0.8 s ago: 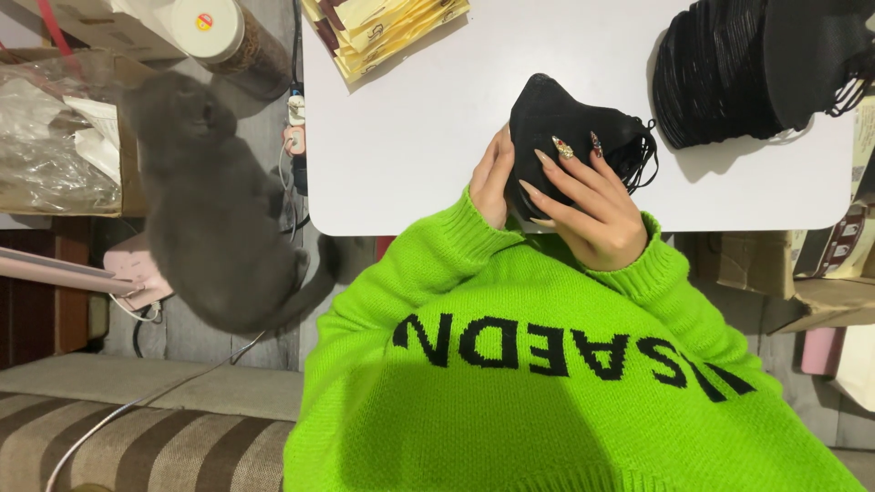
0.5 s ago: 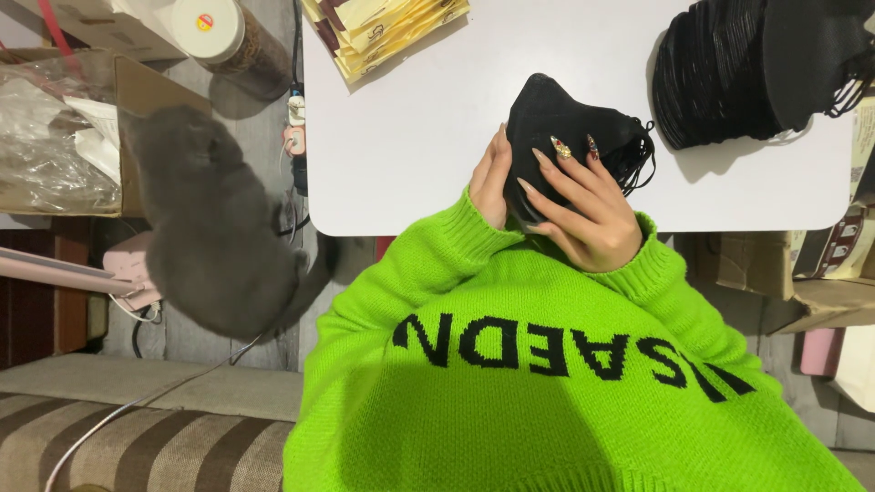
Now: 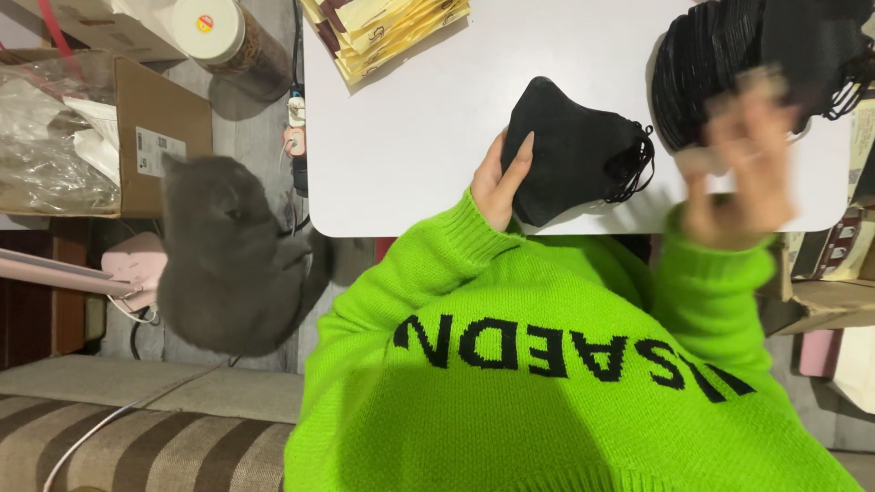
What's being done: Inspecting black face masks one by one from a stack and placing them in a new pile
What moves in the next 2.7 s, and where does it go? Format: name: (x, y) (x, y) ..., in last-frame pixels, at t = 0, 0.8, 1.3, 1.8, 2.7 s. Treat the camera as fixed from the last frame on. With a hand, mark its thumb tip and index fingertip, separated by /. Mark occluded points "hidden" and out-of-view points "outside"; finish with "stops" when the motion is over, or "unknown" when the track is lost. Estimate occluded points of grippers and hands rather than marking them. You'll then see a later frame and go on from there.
black face mask: (812, 55) (812, 55) (821, 51) (813, 58) (579, 147)
left hand: (527, 144)/(535, 118) (526, 147)/(532, 119) (527, 146)/(534, 118) (527, 144)/(534, 118) (506, 140)/(516, 117)
right hand: (707, 149)/(715, 117) (773, 111)/(817, 70) (823, 107)/(839, 74) outside (562, 202)/(534, 192)

